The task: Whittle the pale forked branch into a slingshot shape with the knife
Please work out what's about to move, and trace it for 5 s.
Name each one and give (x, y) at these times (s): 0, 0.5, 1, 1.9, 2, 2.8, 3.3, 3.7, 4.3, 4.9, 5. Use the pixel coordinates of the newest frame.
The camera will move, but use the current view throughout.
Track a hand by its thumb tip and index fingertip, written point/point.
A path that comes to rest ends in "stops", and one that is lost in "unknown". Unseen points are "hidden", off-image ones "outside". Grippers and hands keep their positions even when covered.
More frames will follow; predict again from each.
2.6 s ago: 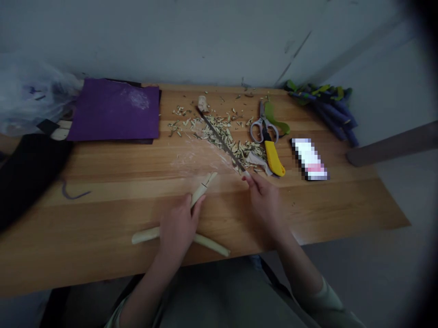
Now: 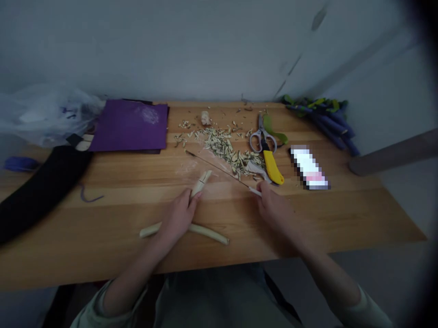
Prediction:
pale forked branch: (196, 190) (194, 176) (194, 178) (198, 191) (194, 187) (196, 198) (196, 192) (199, 192) (198, 181) (202, 184) (201, 184)
thin saw blade with white wrapped handle: (224, 172) (202, 169) (195, 166) (202, 177) (200, 176) (208, 185) (208, 181) (207, 183) (206, 174) (213, 181) (204, 173)
left hand: (199, 195)/(194, 205) (200, 180)/(195, 188) (199, 181)/(192, 187) (200, 193)/(195, 200) (198, 192)/(193, 199) (194, 210)/(190, 209) (198, 202)/(193, 205) (198, 199)/(192, 204) (198, 187)/(193, 189) (202, 190)/(196, 189) (202, 189)/(196, 189)
right hand: (256, 195)/(256, 195) (234, 189)/(232, 189) (225, 186)/(224, 188) (232, 209)/(224, 206) (234, 212)/(226, 210) (234, 217)/(234, 221) (243, 216)/(237, 215) (236, 220)/(229, 217) (238, 215)/(231, 212) (247, 223)/(240, 220) (242, 216)/(236, 215)

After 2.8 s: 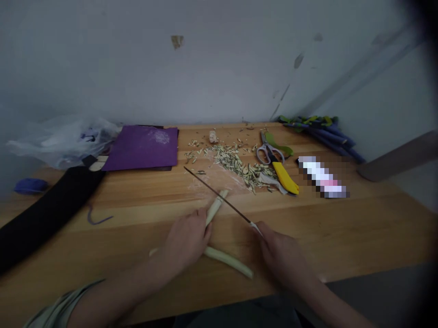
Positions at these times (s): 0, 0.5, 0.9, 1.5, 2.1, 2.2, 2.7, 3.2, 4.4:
pale forked branch: (211, 212) (211, 206) (214, 205) (212, 195) (216, 197) (216, 197) (217, 198) (218, 198) (156, 180)
thin saw blade with white wrapped handle: (222, 199) (221, 194) (220, 197) (218, 188) (226, 194) (216, 186) (233, 200) (231, 199) (251, 138)
left hand: (211, 226)/(205, 226) (215, 217)/(209, 221) (214, 214)/(207, 220) (213, 200)/(206, 204) (218, 203)/(210, 204) (218, 202)/(210, 203) (219, 203)/(211, 202) (220, 205)/(211, 207) (160, 181)/(156, 195)
right hand: (257, 232)/(256, 238) (266, 230)/(259, 230) (259, 236)/(250, 233) (259, 230)/(251, 228) (272, 239)/(262, 236) (265, 231)/(257, 231) (273, 236)/(264, 235) (270, 237)/(261, 237) (276, 175)/(275, 177)

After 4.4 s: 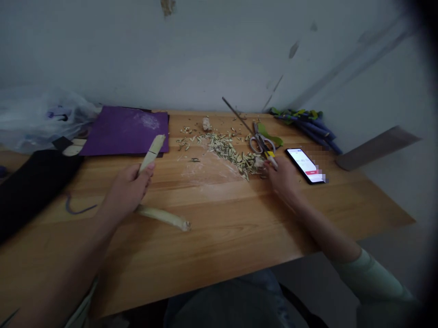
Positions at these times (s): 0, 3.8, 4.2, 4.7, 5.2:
pale forked branch: (147, 164) hidden hidden (168, 179) (200, 175)
thin saw blade with white wrapped handle: (246, 126) hidden (192, 135) (247, 122) (222, 170)
crumpled white tissue: (261, 163) (194, 198) (217, 153) (259, 151) (257, 153)
right hand: (268, 163)/(267, 165) (205, 193)/(203, 191) (224, 153)/(224, 154) (265, 145)/(265, 151) (257, 197)/(255, 202)

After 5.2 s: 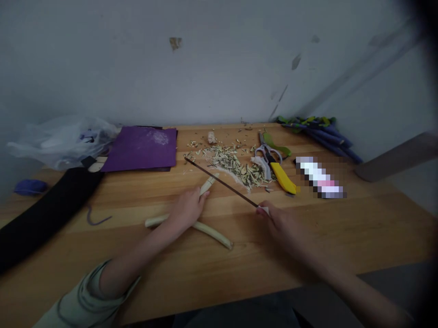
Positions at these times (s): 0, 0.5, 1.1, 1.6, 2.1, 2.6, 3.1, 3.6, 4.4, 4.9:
pale forked branch: (204, 189) (205, 189) (212, 192) (213, 193) (213, 192) (213, 192) (216, 194) (215, 194) stops
thin saw blade with white wrapped handle: (225, 184) (217, 187) (226, 194) (213, 182) (212, 180) (224, 191) (230, 197) (211, 180) stops
left hand: (207, 193)/(202, 199) (209, 194)/(201, 200) (214, 198)/(204, 203) stops
right hand: (261, 213)/(260, 218) (263, 225)/(257, 227) (263, 223)/(259, 225) (256, 217)/(253, 219) (256, 217)/(252, 219) (262, 222)/(259, 226) (258, 219)/(256, 224) (253, 213)/(248, 216) (252, 216)/(249, 218) (258, 221)/(254, 224)

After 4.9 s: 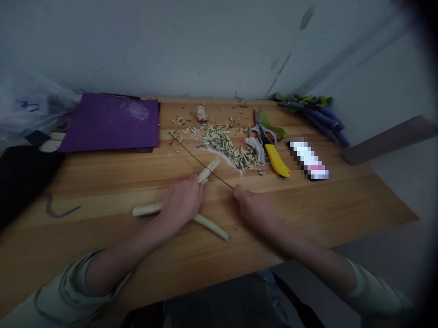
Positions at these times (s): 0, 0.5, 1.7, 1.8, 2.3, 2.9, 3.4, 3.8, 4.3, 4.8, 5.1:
thin saw blade with white wrapped handle: (203, 164) (222, 182) (215, 175) (223, 183) (201, 163) (221, 179) (217, 176) (226, 183) (207, 166) (222, 181) (197, 161)
right hand: (249, 206)/(244, 208) (255, 210)/(252, 214) (252, 208)/(246, 210) (255, 211)/(250, 214) (246, 201)/(242, 203) (256, 217)/(252, 216) (251, 210)/(250, 215) (257, 212)/(254, 215) (243, 205)/(245, 209) (251, 207)/(250, 211) (238, 195)/(237, 199)

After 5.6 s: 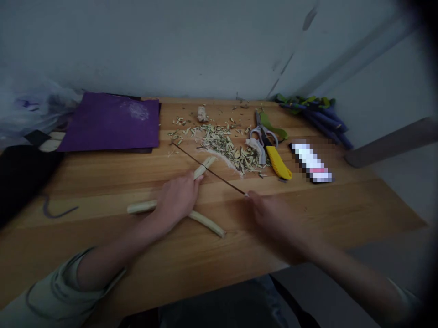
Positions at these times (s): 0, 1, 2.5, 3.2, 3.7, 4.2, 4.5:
pale forked branch: (198, 173) (191, 166) (201, 174) (206, 177) (198, 176) (195, 178) (193, 183)
thin saw blade with white wrapped handle: (210, 171) (208, 169) (189, 155) (230, 184) (226, 179) (239, 157) (233, 125)
left hand: (202, 178)/(191, 183) (198, 176)/(189, 182) (202, 180)/(192, 185) (207, 182)/(197, 187) (199, 183)/(191, 187) (193, 186)/(183, 188) (188, 190)/(179, 191)
right hand: (245, 199)/(244, 204) (247, 201)/(242, 203) (230, 189)/(228, 191) (273, 221)/(275, 226) (273, 196)/(283, 207) (304, 95)/(314, 133) (321, 72)/(321, 118)

